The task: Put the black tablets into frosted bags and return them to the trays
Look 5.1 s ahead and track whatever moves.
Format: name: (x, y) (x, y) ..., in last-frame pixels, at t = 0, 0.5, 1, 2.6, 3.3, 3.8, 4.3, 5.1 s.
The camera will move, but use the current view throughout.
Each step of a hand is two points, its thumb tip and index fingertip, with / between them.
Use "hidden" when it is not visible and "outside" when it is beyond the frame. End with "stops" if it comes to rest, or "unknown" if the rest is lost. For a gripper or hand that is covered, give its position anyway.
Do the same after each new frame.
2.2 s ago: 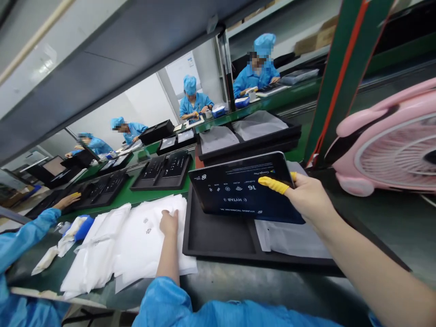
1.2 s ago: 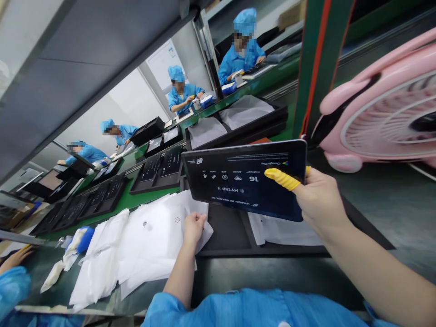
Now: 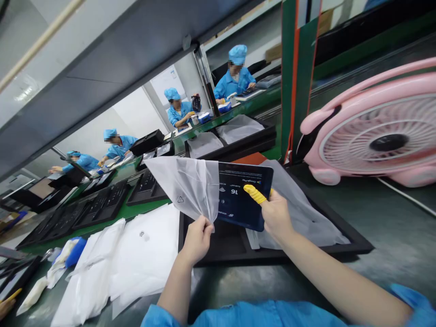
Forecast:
black tablet: (226, 193) (197, 211) (193, 197) (209, 225) (193, 134) (207, 139) stops
frosted bag: (187, 186) (194, 213) (195, 199) (211, 223) (193, 134) (208, 138) stops
black tray: (249, 232) (249, 232) (249, 232) (246, 221) (211, 126) (230, 135) stops
black tray: (146, 186) (146, 186) (146, 186) (146, 186) (146, 186) (162, 177) (164, 177) (172, 213)
black tablet: (171, 173) (171, 173) (171, 173) (171, 173) (171, 173) (171, 173) (174, 167) (188, 202)
black tablet: (145, 183) (145, 183) (145, 183) (145, 183) (145, 183) (145, 183) (154, 177) (166, 193)
left hand: (208, 227)/(208, 234) (233, 223)/(235, 227) (174, 195)/(171, 197) (180, 237)/(176, 233) (179, 149)/(178, 148) (186, 169)/(183, 169) (180, 174)/(178, 177) (173, 236)/(173, 237)
right hand: (248, 192)/(250, 190) (217, 204)/(218, 211) (228, 189)/(218, 184) unknown

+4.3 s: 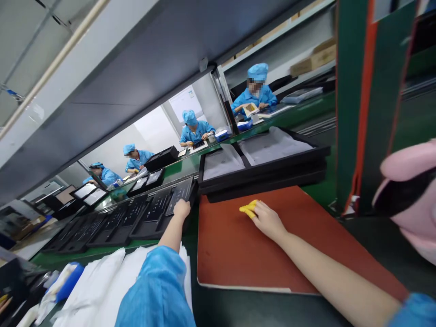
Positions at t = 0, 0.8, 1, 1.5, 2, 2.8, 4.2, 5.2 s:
black tray: (167, 209) (168, 271) (170, 282) (272, 297) (292, 322) stops
black tablet: (180, 196) (188, 257) (190, 256) (295, 257) (301, 257) (299, 247) hidden outside
black tablet: (157, 205) (164, 239) (162, 243) (202, 262) (213, 271) stops
frosted bag: hidden hidden hidden (132, 319) (132, 319) (141, 311) outside outside
left hand: (188, 204)/(185, 207) (164, 311)/(166, 313) (153, 294)/(157, 287) (165, 322)/(163, 324) (167, 279)/(162, 284) (154, 273)/(157, 276) (227, 295)/(227, 320) (242, 326)/outside
right hand: (246, 211)/(241, 213) (200, 269)/(198, 271) (204, 263)/(202, 261) (333, 247)/(332, 238) (282, 302)/(271, 280) (254, 201)/(257, 202) unknown

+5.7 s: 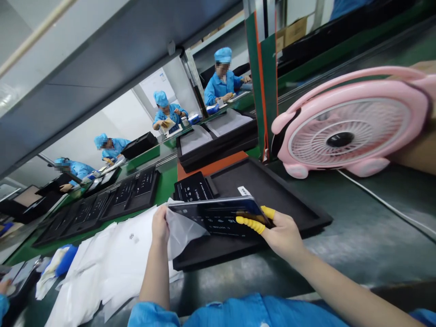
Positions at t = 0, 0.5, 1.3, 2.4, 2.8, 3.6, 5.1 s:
black tablet: (219, 218) (231, 194) (207, 200) (253, 193) (263, 197) stops
black tablet: (194, 189) (194, 189) (194, 189) (194, 189) (194, 189) (195, 203) (213, 196)
frosted bag: (181, 229) (190, 188) (203, 203) (253, 193) (263, 197) stops
frosted bag: hidden hidden hidden (134, 248) (134, 248) (140, 251) (166, 240)
left hand: (168, 206)/(169, 211) (210, 219)/(203, 231) (207, 179)/(200, 165) (229, 185)/(226, 185) (228, 200)/(222, 188) (155, 228)/(152, 229) (186, 228)/(190, 236)
right hand: (242, 223)/(243, 216) (253, 194)/(255, 190) (229, 182)/(230, 181) (198, 149)/(204, 146) (195, 152)/(198, 151) (181, 177)/(188, 179) (230, 191)/(236, 194)

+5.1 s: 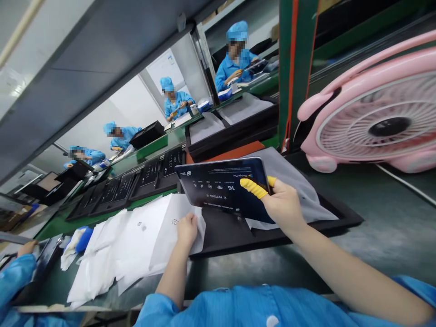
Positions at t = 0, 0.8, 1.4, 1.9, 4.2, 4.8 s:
black tablet: (225, 189) (228, 203) (221, 197) (193, 198) (201, 126) (201, 126)
frosted bag: (174, 230) (179, 228) (182, 193) (190, 200) (202, 125) (202, 125)
black tray: (159, 173) (159, 173) (159, 173) (159, 173) (157, 173) (161, 188)
black tablet: (172, 162) (172, 162) (172, 162) (172, 162) (172, 162) (173, 175)
left hand: (193, 219)/(197, 227) (181, 215)/(183, 223) (199, 216)/(195, 228) (221, 206)/(219, 209) (187, 168)/(181, 170) (166, 203)/(165, 204)
right hand: (243, 184)/(249, 187) (248, 201)/(251, 203) (243, 190)/(245, 187) (212, 185)/(214, 188) (211, 172)/(208, 173) (206, 189)/(206, 188)

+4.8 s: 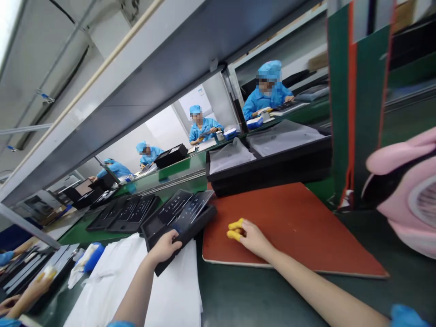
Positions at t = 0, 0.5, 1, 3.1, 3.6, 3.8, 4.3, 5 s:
black tray: (177, 225) (195, 267) (278, 271) outside stops
black tablet: (192, 211) (221, 234) (302, 229) (261, 263) (260, 252) (246, 244) (250, 239) (283, 248)
black tablet: (173, 207) (182, 227) (221, 233) stops
frosted bag: (160, 291) (160, 291) (160, 291) (198, 266) (195, 229) (209, 227) (236, 239) (281, 247)
left hand: (180, 243)/(179, 244) (155, 256)/(160, 255) (162, 275)/(161, 272) (188, 240)/(193, 246) (233, 276)/(229, 290) (256, 254)/(252, 266) (236, 230)/(227, 218) (257, 236)/(250, 234)
right hand: (230, 237)/(230, 234) (237, 257)/(234, 255) (367, 249)/(364, 238) (307, 301)/(309, 291) (308, 276)/(310, 272) (288, 264)/(290, 263) (297, 250)/(297, 248) (311, 173)/(299, 153)

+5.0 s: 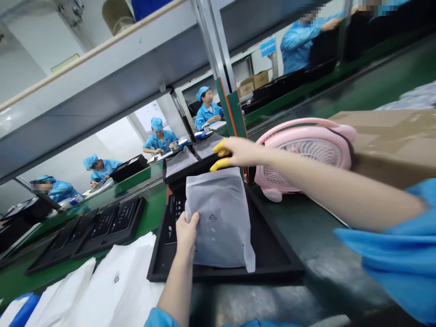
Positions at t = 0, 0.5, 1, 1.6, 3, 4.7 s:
black tablet: (218, 221) (247, 225) (248, 230) stops
black tablet: (175, 218) (175, 218) (173, 219) (168, 219) (195, 214) (164, 223)
frosted bag: (218, 221) (247, 225) (248, 230) stops
frosted bag: (119, 283) (119, 283) (113, 287) (112, 261) (158, 252) (157, 227)
left hand: (198, 212)/(195, 214) (222, 221)/(218, 215) (134, 277)/(134, 267) (129, 266)/(131, 266) (163, 236)/(164, 242) (156, 213)/(152, 206)
right hand: (218, 164)/(213, 153) (196, 164)/(197, 164) (183, 197)/(184, 190) (171, 196)/(178, 194) (207, 218)/(210, 219) (177, 219)/(178, 214)

